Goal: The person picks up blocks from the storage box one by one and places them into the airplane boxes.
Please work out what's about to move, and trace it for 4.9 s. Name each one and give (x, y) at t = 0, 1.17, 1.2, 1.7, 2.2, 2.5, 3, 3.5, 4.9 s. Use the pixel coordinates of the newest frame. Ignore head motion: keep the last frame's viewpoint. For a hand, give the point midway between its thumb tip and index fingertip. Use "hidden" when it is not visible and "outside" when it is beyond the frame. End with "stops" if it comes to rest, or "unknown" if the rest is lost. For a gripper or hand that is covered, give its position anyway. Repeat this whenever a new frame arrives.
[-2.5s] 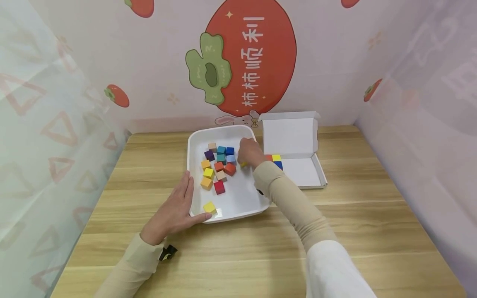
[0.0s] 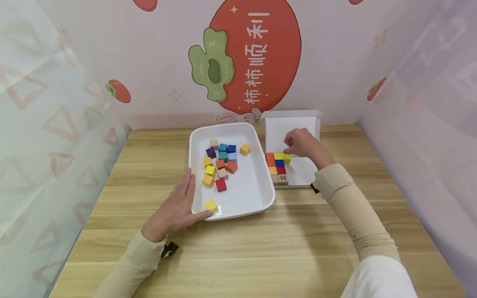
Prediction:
orange block: (245, 149) hidden hidden (242, 146) (260, 148) (281, 151) (292, 160) (289, 162) hidden
right hand: (284, 148) (241, 146) (241, 146) (242, 142) (261, 149) (282, 153) (295, 162) (290, 164) (238, 149)

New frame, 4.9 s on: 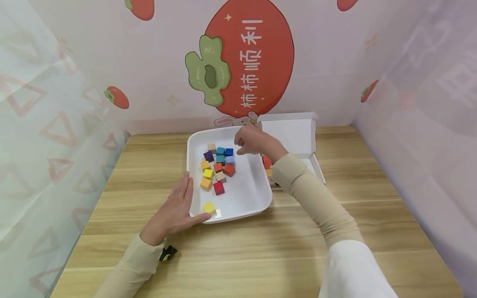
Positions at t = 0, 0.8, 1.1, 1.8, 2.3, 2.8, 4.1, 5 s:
light blue block: (230, 160) (229, 159) (234, 151) (284, 155) (289, 169) (288, 172) hidden hidden
right hand: (235, 152) (229, 160) (234, 152) (287, 157) (292, 170) (289, 174) (230, 161) (229, 165)

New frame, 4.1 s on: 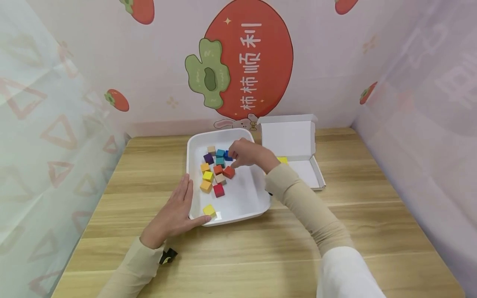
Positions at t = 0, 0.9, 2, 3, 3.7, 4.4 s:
red-orange block: (229, 172) (230, 166) (291, 174) (288, 181) stops
right hand: (229, 164) (229, 167) (292, 178) (287, 172) (238, 148) (229, 154)

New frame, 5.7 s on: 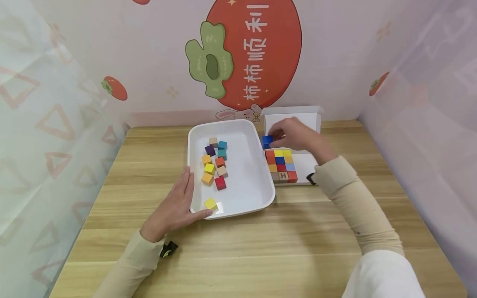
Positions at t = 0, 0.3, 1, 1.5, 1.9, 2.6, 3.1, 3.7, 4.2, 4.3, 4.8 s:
dark blue block: (268, 142) (298, 142) (295, 152) stops
teal block: (221, 153) (221, 153) (221, 153) (221, 153) (221, 153) (221, 153) (221, 153) (223, 146) (258, 145) (266, 145) (302, 154)
right hand: (269, 143) (301, 144) (298, 154) (299, 154) (286, 141) (228, 141) (221, 154) (224, 148) (259, 146) (267, 147) (305, 156)

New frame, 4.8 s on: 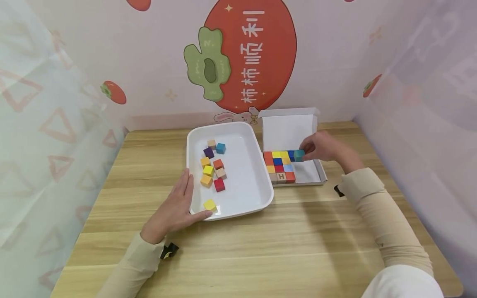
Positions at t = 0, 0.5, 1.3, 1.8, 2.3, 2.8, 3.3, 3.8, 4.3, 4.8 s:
teal-blue block: (221, 148) (221, 148) (221, 148) (221, 148) (221, 148) (220, 148) (221, 146) (229, 138) (272, 148) (301, 161)
right hand: (302, 157) (298, 160) (294, 157) (250, 142) (225, 144) (220, 150) (221, 147) (230, 140) (275, 150) (304, 162)

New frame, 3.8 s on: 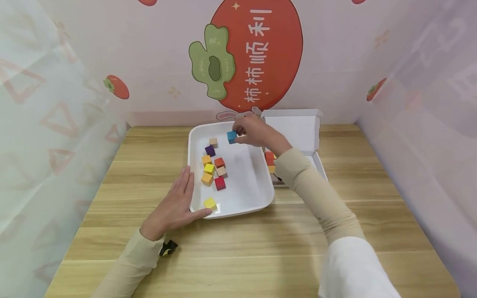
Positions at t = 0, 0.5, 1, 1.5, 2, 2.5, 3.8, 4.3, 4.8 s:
teal-blue block: (232, 137) (274, 148) (303, 162) (298, 169) stops
red-orange block: (219, 162) (219, 162) (219, 162) (219, 162) (219, 162) (219, 162) (219, 162) (219, 161) (241, 151)
right hand: (233, 139) (277, 151) (305, 164) (302, 170) (298, 165) (256, 156) (217, 163) (218, 164) (241, 155)

